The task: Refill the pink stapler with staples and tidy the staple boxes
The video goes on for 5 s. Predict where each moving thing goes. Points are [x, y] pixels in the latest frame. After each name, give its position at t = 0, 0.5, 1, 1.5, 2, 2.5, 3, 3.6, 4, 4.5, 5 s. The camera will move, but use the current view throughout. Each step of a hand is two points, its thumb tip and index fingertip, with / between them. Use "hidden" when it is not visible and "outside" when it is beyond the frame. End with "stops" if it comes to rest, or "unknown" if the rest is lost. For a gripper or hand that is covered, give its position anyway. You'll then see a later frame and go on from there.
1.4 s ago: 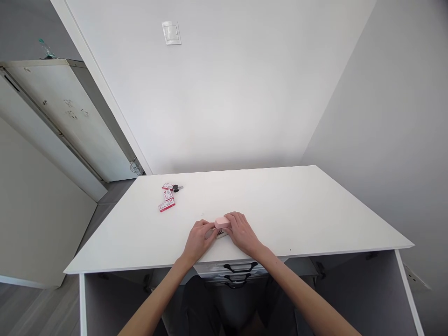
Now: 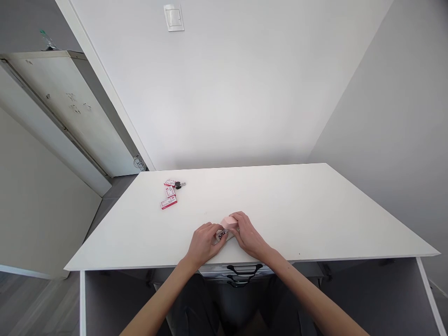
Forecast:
pink stapler: [227, 227] [238, 222] [240, 218] stops
red and white staple box: [169, 203] [169, 203] [169, 203] [169, 203] hidden hidden hidden [184, 237] [180, 240] [190, 239] [234, 234]
red and white staple box: [170, 191] [170, 191] [170, 191] [170, 191] [170, 191] hidden hidden [184, 222] stops
red and white staple box: [169, 183] [169, 183] [169, 183] [169, 183] [169, 183] [168, 188] [168, 193] [191, 208] stops
left hand: [226, 234]/[222, 236] [236, 237]/[232, 229] [225, 226]/[226, 218] [224, 226]/[225, 211] [175, 203]/[168, 193] [176, 189]/[172, 181] [176, 202]/[171, 193] [191, 232]/[187, 212] [177, 247]/[172, 238] [189, 246]/[185, 238] [234, 241]/[227, 229]
right hand: [232, 228]/[229, 219] [246, 214]/[241, 212] [262, 209]/[267, 200] [272, 215]/[273, 209] [276, 217]/[274, 214] [273, 215]/[271, 213] [275, 215]/[273, 213] [280, 219]/[279, 213] [281, 223]/[280, 218] [273, 227]/[270, 226] [254, 237]/[251, 234]

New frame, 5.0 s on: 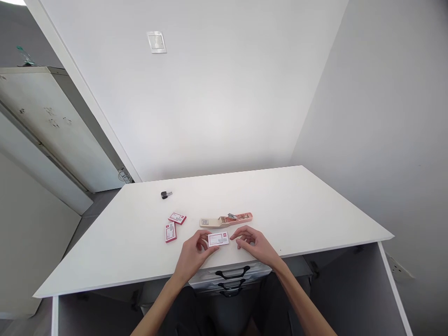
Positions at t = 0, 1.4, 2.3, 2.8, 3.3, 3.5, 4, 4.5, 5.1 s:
red and white staple box: [218, 239] [230, 235] [231, 237] [229, 241] [215, 233] [176, 228] [153, 236] stops
small strip of staples: hidden [214, 241] [223, 253] [223, 253] [223, 253] [223, 253] [223, 253] [231, 255] [238, 258]
left hand: [218, 246]/[212, 235] [218, 244]/[219, 238] [219, 242]/[220, 240] [222, 246]/[220, 247] [210, 237]/[210, 238] [173, 234]/[173, 238] [158, 240]/[150, 250] [205, 240]/[207, 223] [208, 240]/[211, 223]
right hand: [237, 239]/[235, 237] [241, 235]/[241, 231] [240, 233]/[238, 231] [238, 237]/[236, 238] [242, 232]/[241, 234] [243, 232]/[241, 234] [234, 244]/[233, 242] [224, 245]/[224, 250] [235, 268]/[234, 262]

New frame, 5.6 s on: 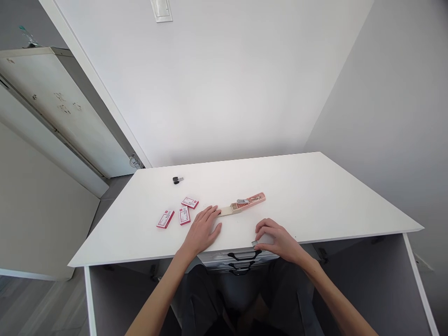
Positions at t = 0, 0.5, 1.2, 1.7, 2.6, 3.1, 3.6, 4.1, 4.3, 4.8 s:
small strip of staples: [254, 244] [253, 232] [252, 217] [247, 215] [247, 210] [246, 212] [242, 200] stops
right hand: [255, 246]/[258, 243] [260, 221]/[259, 224] [266, 210]/[264, 214] [248, 217]/[247, 215] [255, 211]/[253, 209] [246, 211]/[247, 214] [248, 199]/[244, 199] [245, 200]/[240, 201] stops

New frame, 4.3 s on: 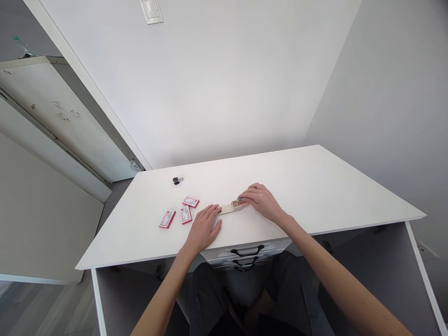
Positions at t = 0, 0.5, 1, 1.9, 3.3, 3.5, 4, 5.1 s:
pink stapler: [236, 204] [236, 204] [236, 204] [235, 206] [237, 203] [230, 202] [222, 206] [250, 199]
left hand: [220, 221]/[223, 209] [220, 221]/[223, 209] [220, 221]/[223, 209] [220, 221]/[223, 209] [219, 221]/[222, 209] [219, 221]/[222, 209] [219, 222]/[215, 203] [196, 216]/[191, 202]
right hand: [243, 198]/[239, 199] [247, 197]/[242, 199] [246, 198]/[240, 201] [249, 197]/[243, 201] [243, 197]/[243, 192] [229, 201]/[230, 198] [223, 210]/[220, 201] [253, 212]/[255, 194]

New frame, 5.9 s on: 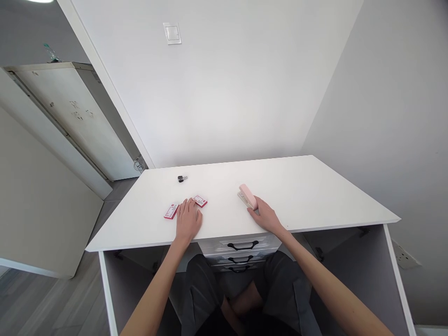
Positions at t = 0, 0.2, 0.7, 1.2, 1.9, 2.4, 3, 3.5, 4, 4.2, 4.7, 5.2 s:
red and white staple box: [171, 211] [171, 211] [171, 211] [171, 211] [171, 211] [171, 211] [171, 211] [171, 211] [171, 210] [171, 209] [190, 207] [232, 196]
red and white staple box: [190, 207] [190, 207] [190, 207] [190, 207] [190, 207] [201, 208] [218, 202] [239, 196] stops
red and white staple box: [200, 201] [200, 200] [201, 200] [213, 202] [239, 200] stops
left hand: [198, 210]/[198, 201] [198, 211]/[198, 200] [200, 211]/[202, 202] [211, 214]/[215, 205] [229, 213]/[232, 198] [204, 221]/[206, 208] [219, 210]/[217, 195] [241, 207]/[238, 186] [187, 201]/[182, 193] [175, 213]/[170, 201] [195, 210]/[191, 195] [238, 203]/[236, 183]

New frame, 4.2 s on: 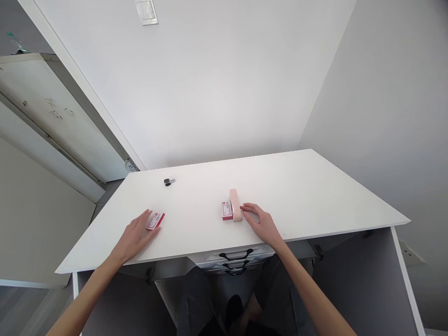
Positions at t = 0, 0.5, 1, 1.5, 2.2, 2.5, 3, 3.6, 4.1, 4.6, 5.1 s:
pink stapler: [236, 205] [236, 205] [236, 205] [236, 205] [236, 205] [236, 205] [236, 205] [236, 205] [231, 217] [237, 216] [265, 188]
red and white staple box: [155, 221] [175, 219] [222, 205] [223, 207] [223, 207] [223, 207] [223, 207] [223, 207] [221, 212] [228, 214] [262, 199]
red and white staple box: [227, 210] [227, 210] [227, 210] [227, 210] [227, 210] [227, 210] [227, 210] [227, 210] [216, 219] [223, 220] [259, 204]
red and white staple box: [227, 218] [227, 218] [227, 218] [227, 218] [227, 218] [227, 218] [227, 218] [227, 218] [217, 222] [224, 223] [261, 207]
black-headed keys: [169, 182] [169, 182] [169, 182] [169, 182] [170, 181] [185, 187] [224, 192] [223, 195] [234, 193] [244, 191] [251, 190]
left hand: [158, 228]/[153, 212] [179, 224]/[175, 205] [227, 215]/[226, 190] [190, 191]/[185, 182] [172, 188]/[169, 180] [184, 192]/[186, 185] [218, 190]/[228, 191] [178, 205]/[183, 198] [174, 211]/[178, 202] stops
right hand: [245, 212]/[243, 206] [246, 212]/[243, 206] [246, 212]/[244, 206] [246, 212]/[243, 207] [244, 211]/[241, 208] [243, 210]/[241, 208] [245, 209]/[242, 209] [248, 205]/[243, 205] [214, 223]/[214, 209] [229, 227]/[223, 212] [267, 200]/[251, 198]

